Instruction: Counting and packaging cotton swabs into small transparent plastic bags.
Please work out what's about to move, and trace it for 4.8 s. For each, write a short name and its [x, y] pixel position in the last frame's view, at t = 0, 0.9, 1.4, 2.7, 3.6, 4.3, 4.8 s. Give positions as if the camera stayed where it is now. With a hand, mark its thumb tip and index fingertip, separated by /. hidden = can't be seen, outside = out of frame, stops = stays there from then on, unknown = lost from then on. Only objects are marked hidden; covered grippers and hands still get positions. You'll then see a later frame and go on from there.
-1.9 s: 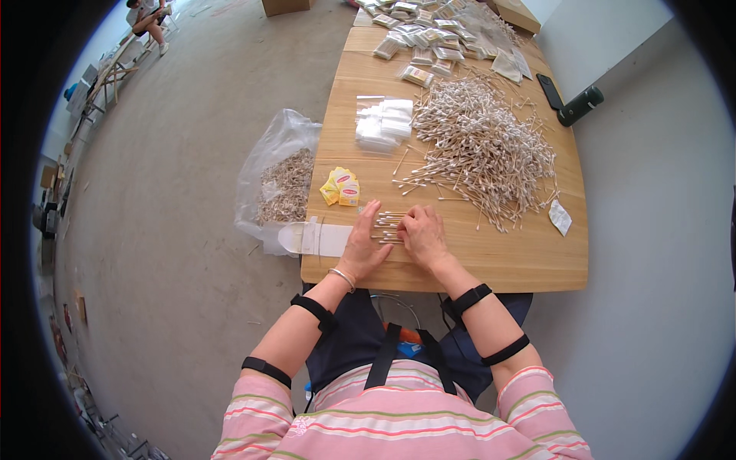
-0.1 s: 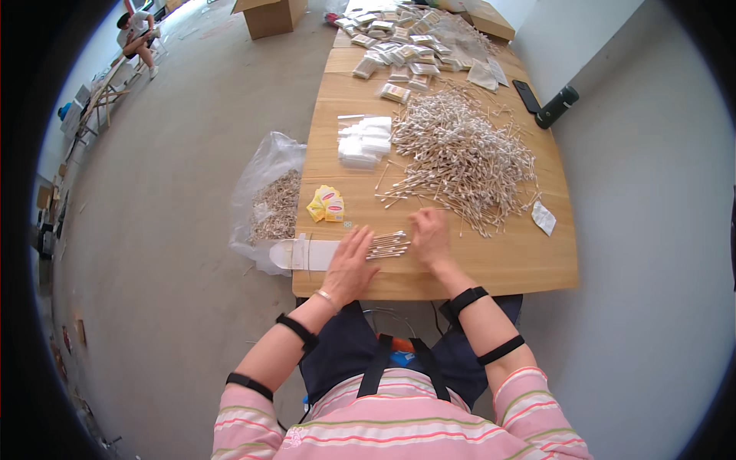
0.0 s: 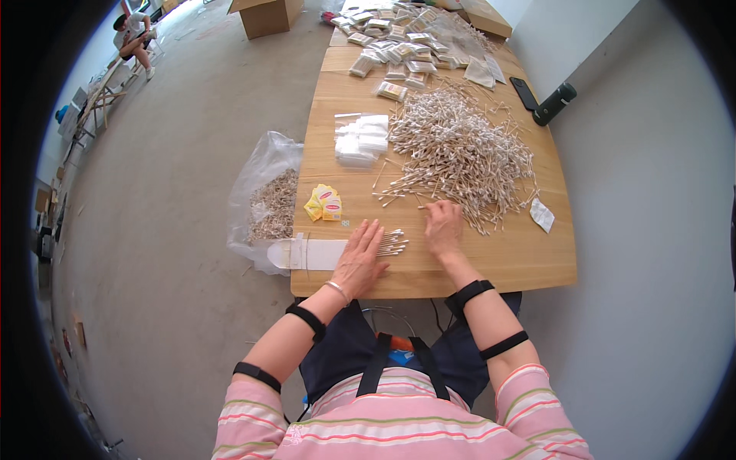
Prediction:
left hand: [383, 262]/[381, 230] [359, 231]/[361, 216] unknown
right hand: [422, 217]/[423, 213] [371, 270]/[384, 229] [401, 233]/[408, 210] [376, 249]/[385, 217] [397, 223]/[398, 215] [405, 223]/[401, 219] [375, 195]/[373, 188]

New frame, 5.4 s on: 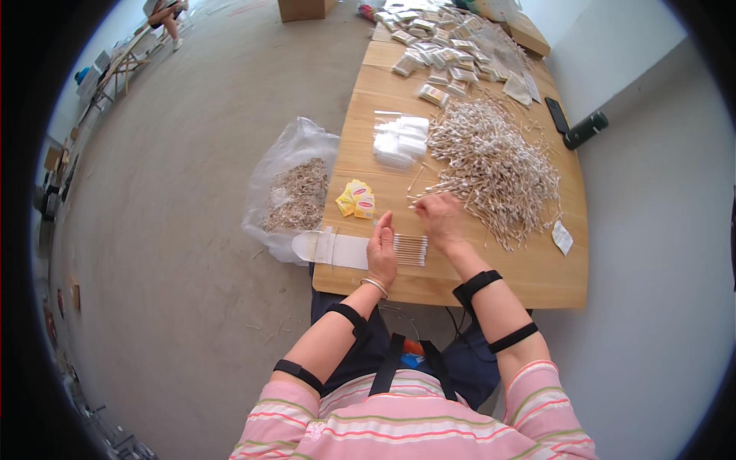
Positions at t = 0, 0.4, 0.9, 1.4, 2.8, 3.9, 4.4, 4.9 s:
single cotton swab: [419, 206] [411, 229] [406, 227] hidden hidden hidden hidden hidden
left hand: [385, 226]/[389, 213] [385, 224]/[388, 210] [385, 225]/[388, 211] [387, 226]/[391, 212] [405, 292]/[401, 259] [410, 282]/[400, 247] [411, 274]/[399, 240] [407, 267]/[398, 236]
right hand: [420, 210]/[421, 209] [421, 231]/[421, 224] [415, 228]/[416, 226] [424, 230]/[424, 215] unknown

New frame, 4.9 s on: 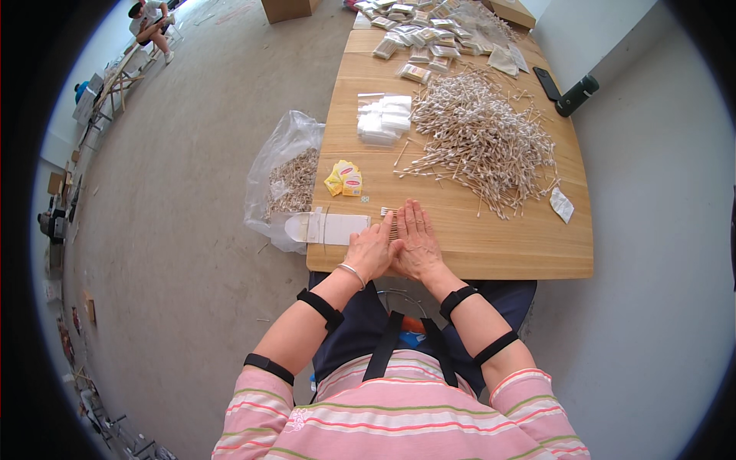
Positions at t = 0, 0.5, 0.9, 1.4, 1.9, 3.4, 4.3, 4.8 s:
first bunch of cotton swabs: [393, 224] [395, 225] [394, 234] [392, 230] [389, 231] [311, 224] [300, 226] [306, 227]
left hand: [400, 244]/[389, 214] [390, 245]/[390, 216] [390, 232]/[387, 215] [386, 197]/[383, 193] [374, 212]/[376, 198] [310, 244]/[312, 212] [301, 215]/[308, 225] [301, 213]/[308, 226]

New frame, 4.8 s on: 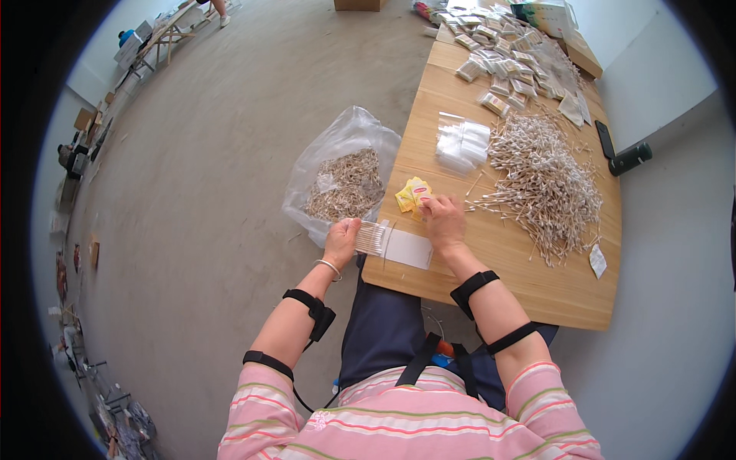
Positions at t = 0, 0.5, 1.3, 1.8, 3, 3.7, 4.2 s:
yellow paper label: [423, 201] [391, 240] [372, 237] stops
left hand: [358, 218]/[361, 232] [359, 217]/[360, 232] [359, 218]/[358, 231] [355, 217]/[357, 229] [476, 242]/[485, 221] [477, 258]/[482, 242] [473, 261]/[479, 233]
right hand: [424, 209]/[426, 203] [392, 235]/[398, 238] [387, 238]/[394, 237] [382, 258]/[383, 254] [499, 246]/[510, 237] [492, 243]/[492, 240] [497, 234]/[503, 228]

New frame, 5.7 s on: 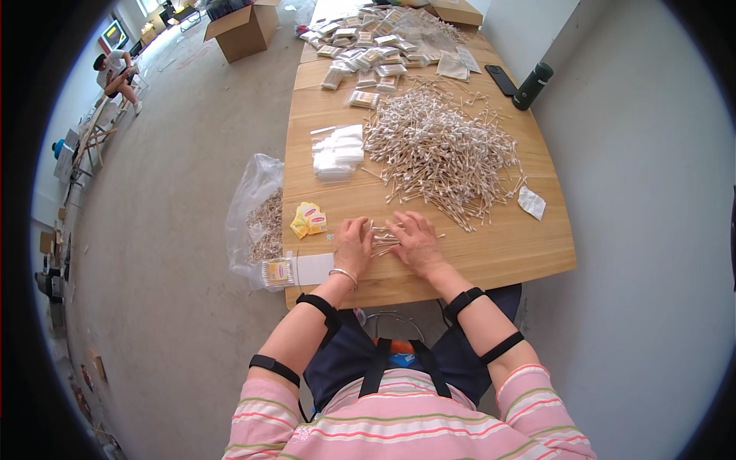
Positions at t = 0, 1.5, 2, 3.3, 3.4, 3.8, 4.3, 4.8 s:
left hand: [372, 235]/[365, 220] [385, 249]/[386, 240] [383, 244]/[373, 214] [375, 262]/[370, 240] stops
right hand: [395, 244]/[393, 228] [440, 233]/[441, 230] [393, 237]/[396, 215] [429, 244]/[430, 217] [429, 245]/[426, 226] [403, 239]/[402, 234] stops

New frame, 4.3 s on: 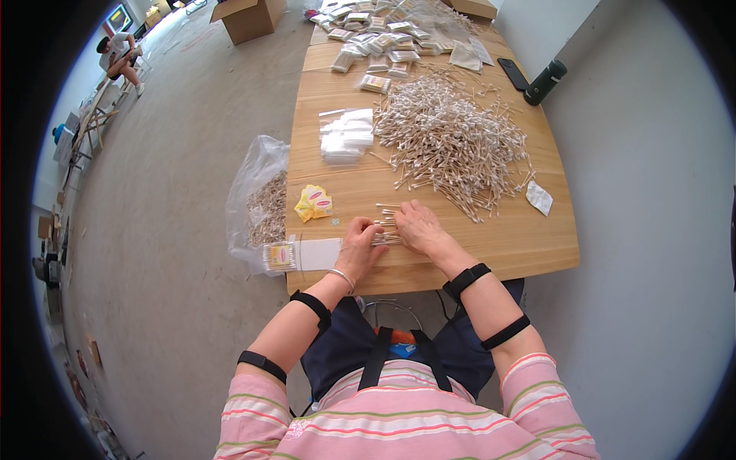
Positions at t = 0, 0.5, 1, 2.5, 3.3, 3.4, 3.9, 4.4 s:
left hand: [384, 247]/[380, 231] [383, 246]/[380, 228] [378, 248]/[370, 236] [241, 194]/[232, 197] [374, 211]/[372, 196] [366, 210]/[368, 196] [355, 206]/[366, 196] [359, 209]/[365, 197]
right hand: [404, 226]/[403, 224] [407, 226]/[406, 221] [397, 235]/[398, 232] [388, 248]/[389, 201] [398, 213]/[405, 193] [399, 213]/[409, 191] [372, 268]/[385, 221] [394, 227]/[397, 204]

